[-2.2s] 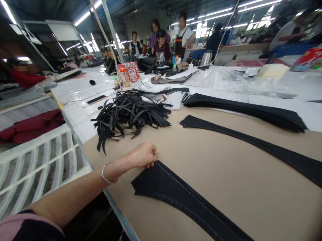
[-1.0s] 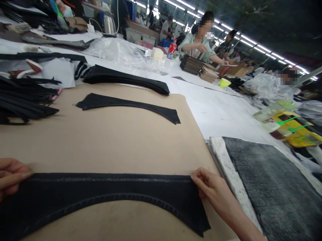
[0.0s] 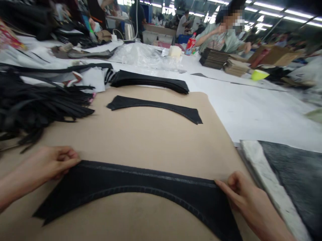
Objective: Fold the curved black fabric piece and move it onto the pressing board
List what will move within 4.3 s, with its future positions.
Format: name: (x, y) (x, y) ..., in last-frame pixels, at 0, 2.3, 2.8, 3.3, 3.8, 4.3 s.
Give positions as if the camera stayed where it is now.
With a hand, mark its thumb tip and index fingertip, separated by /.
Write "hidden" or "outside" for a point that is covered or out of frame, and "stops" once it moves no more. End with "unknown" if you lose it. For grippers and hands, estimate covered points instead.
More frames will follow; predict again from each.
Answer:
curved black fabric piece: (146, 181) (140, 183) (141, 183) (126, 181) (123, 178) (122, 183)
left hand: (79, 158)/(72, 166) (105, 185)/(120, 174) (92, 178)/(110, 170) (76, 159)/(88, 155) (77, 163)/(82, 164) (73, 165)/(78, 169)

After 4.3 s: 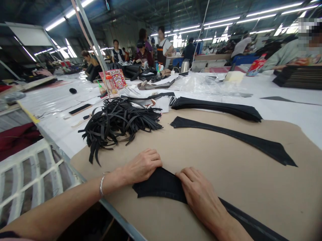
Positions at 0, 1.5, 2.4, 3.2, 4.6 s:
curved black fabric piece: (194, 197) (211, 204) (214, 206) (219, 210) (232, 219)
left hand: (158, 165)/(159, 169) (162, 177)/(176, 178) (181, 185)/(192, 186) (188, 195)/(205, 193) (214, 208)/(233, 209)
right hand: (183, 181)/(177, 183) (201, 192)/(196, 194) (201, 198)/(197, 192) (235, 214)/(229, 213) (237, 218)/(232, 214)

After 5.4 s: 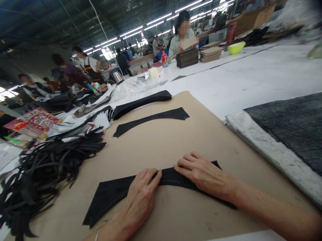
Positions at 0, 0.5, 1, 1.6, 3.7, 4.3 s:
curved black fabric piece: (162, 177) (163, 178) (165, 178) (167, 177) (139, 162) (151, 119)
left hand: (151, 182)/(163, 173) (155, 180)/(167, 171) (168, 179)/(178, 166) (173, 177)/(183, 170) (111, 171)/(116, 166) (131, 121)/(130, 120)
right hand: (181, 173)/(175, 170) (182, 173)/(176, 171) (186, 171)/(185, 170) (202, 170)/(195, 166) (197, 148)/(195, 148) (179, 107)/(174, 107)

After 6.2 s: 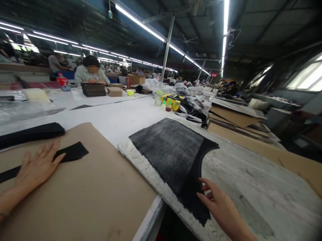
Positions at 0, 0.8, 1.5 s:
right hand: (201, 192)/(199, 180) (207, 200)/(203, 184) (208, 184)/(203, 180)

